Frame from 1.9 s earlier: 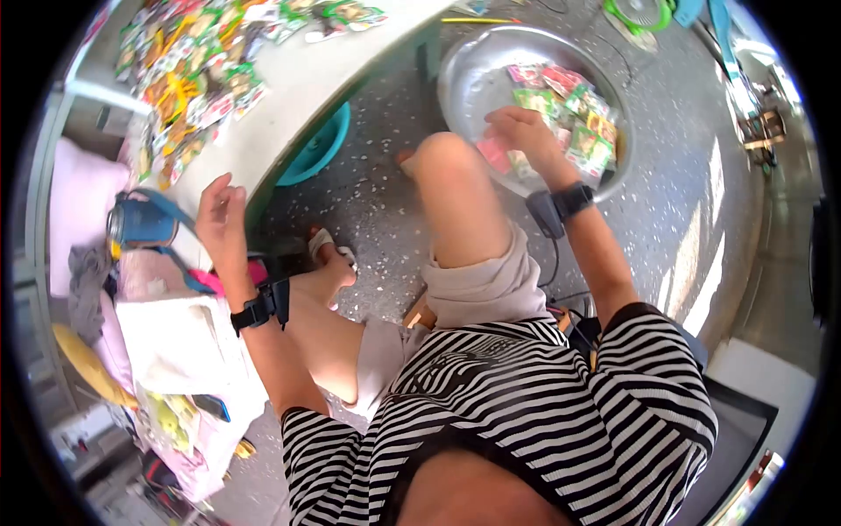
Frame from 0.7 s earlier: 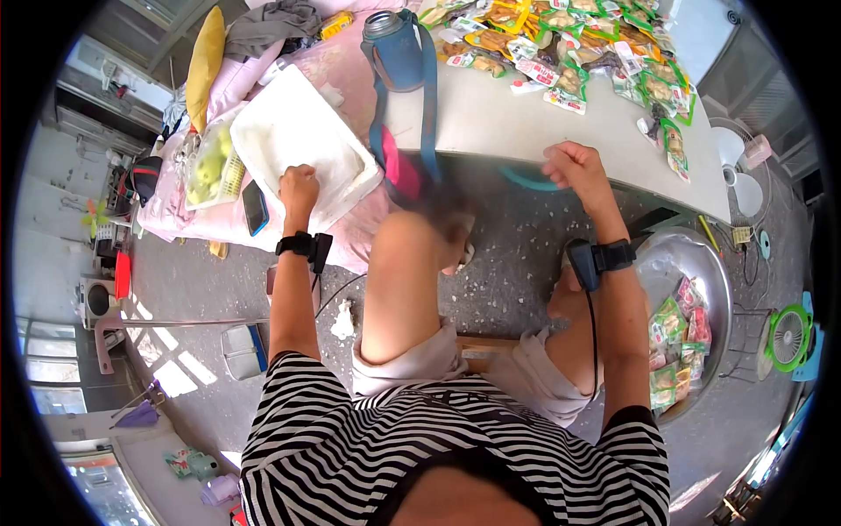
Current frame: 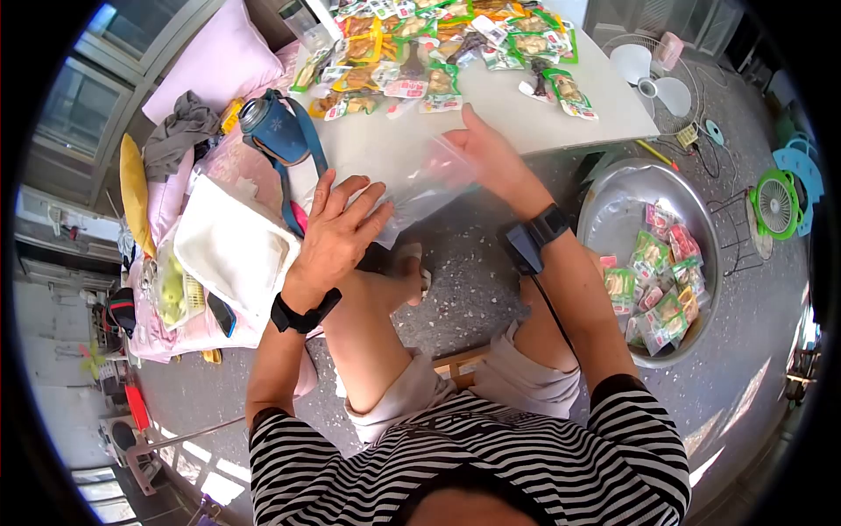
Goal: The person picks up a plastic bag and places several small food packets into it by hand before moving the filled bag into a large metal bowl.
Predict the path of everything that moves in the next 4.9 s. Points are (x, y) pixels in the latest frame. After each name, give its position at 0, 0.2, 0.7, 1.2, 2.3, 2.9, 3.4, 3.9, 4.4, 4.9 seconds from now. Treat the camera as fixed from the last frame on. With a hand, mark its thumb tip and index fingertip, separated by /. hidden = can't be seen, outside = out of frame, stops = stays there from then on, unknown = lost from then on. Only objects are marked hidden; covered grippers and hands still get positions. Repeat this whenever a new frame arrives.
clear plastic zip bag: (410, 187) (413, 152) (395, 135) (381, 138) (376, 137) (368, 143) (384, 127) (389, 136) (376, 149) (385, 137)
green-edged food packet: (442, 87) (442, 87) (442, 87) (442, 87) (449, 91) (481, 134) (450, 161) (408, 151) (386, 150) (389, 139)
left hand: (361, 225)/(382, 204) (361, 188)/(376, 171) (423, 167)/(415, 159) (412, 160)/(409, 161) (403, 166)/(398, 156) (401, 167)/(399, 163) (405, 164)/(408, 147) (407, 163)/(410, 143) (410, 163)/(416, 144) (415, 168)/(419, 151)
right hand: (462, 109)/(427, 143) (448, 134)/(439, 147) (422, 143)/(423, 156) (415, 145)/(416, 156) (450, 103)/(464, 104) (491, 120)/(488, 116) (452, 142)/(450, 138) (420, 150)/(416, 144) (422, 146)/(421, 147) (421, 151)/(415, 154)

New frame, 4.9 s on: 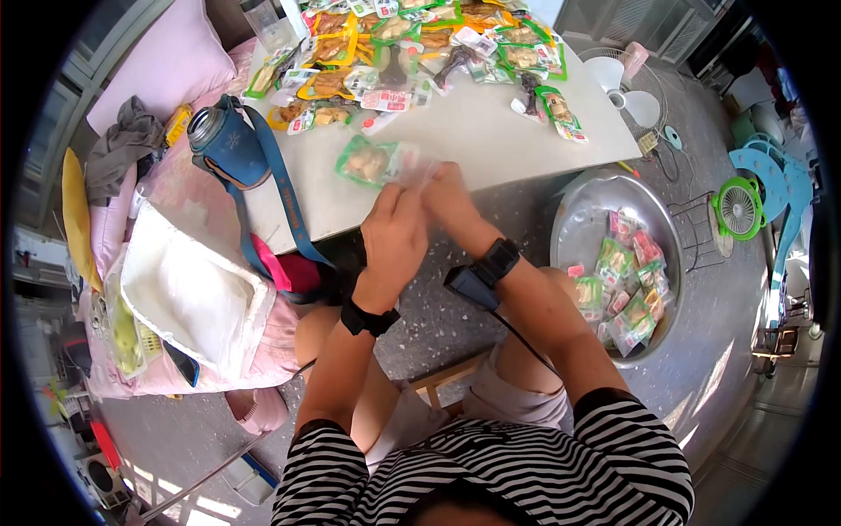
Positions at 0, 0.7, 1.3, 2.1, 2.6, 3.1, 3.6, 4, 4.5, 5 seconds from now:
clear plastic zip bag: (372, 162) (379, 150) (383, 154) (375, 157) (358, 161) (348, 173) (338, 189) (328, 186) (311, 193) (349, 182)
green-edged food packet: (372, 162) (379, 148) (389, 151) (376, 154) (341, 152) (333, 160) (322, 174) (313, 171) (333, 168) (353, 166)
green-edged food packet: (561, 113) (561, 113) (557, 111) (464, 183) (377, 174) (364, 191) (336, 189) (326, 192) (310, 198) (339, 189)
green-edged food packet: (322, 118) (322, 118) (322, 118) (322, 118) (322, 118) (322, 118) (322, 118) (322, 118) (315, 133) (469, 130)
left hand: (411, 202)/(418, 183) (399, 217)/(397, 182) (411, 209)/(406, 184) (408, 199)/(404, 180) (397, 200)/(391, 171) (391, 201)/(383, 174) (389, 206)/(385, 175) (371, 216)/(368, 211) (362, 214)/(355, 211) (393, 209)/(401, 191)
right hand: (411, 178)/(404, 181) (406, 174)/(403, 175) (563, 132)/(574, 113) (491, 171)/(485, 181) (408, 178)/(403, 189) (404, 185)/(400, 188) (379, 187)/(368, 187) (395, 135)/(393, 139) (336, 128)/(341, 139) (499, 128)/(499, 121)

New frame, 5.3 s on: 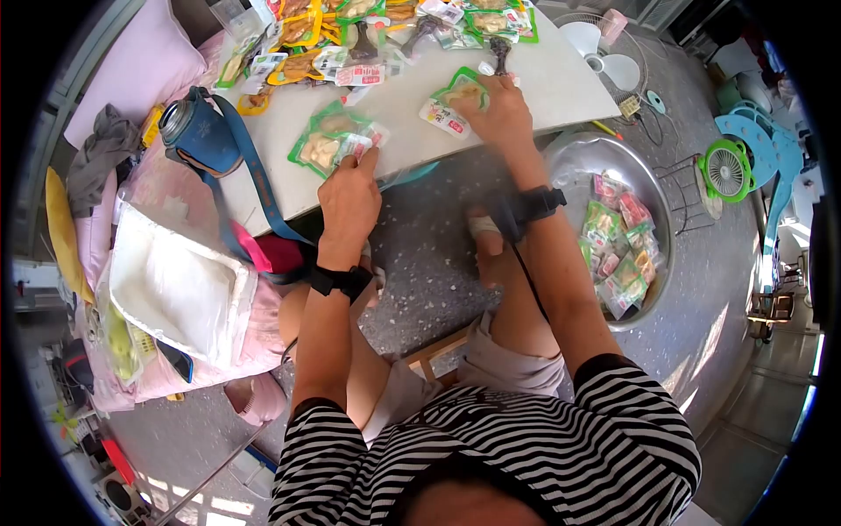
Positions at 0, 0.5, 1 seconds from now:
green-edged food packet: (346, 124) (333, 125) (328, 126)
green-edged food packet: (456, 103) (474, 87) (427, 163)
right hand: (462, 109)/(477, 82) (476, 90)/(477, 90) (437, 129)/(428, 130)

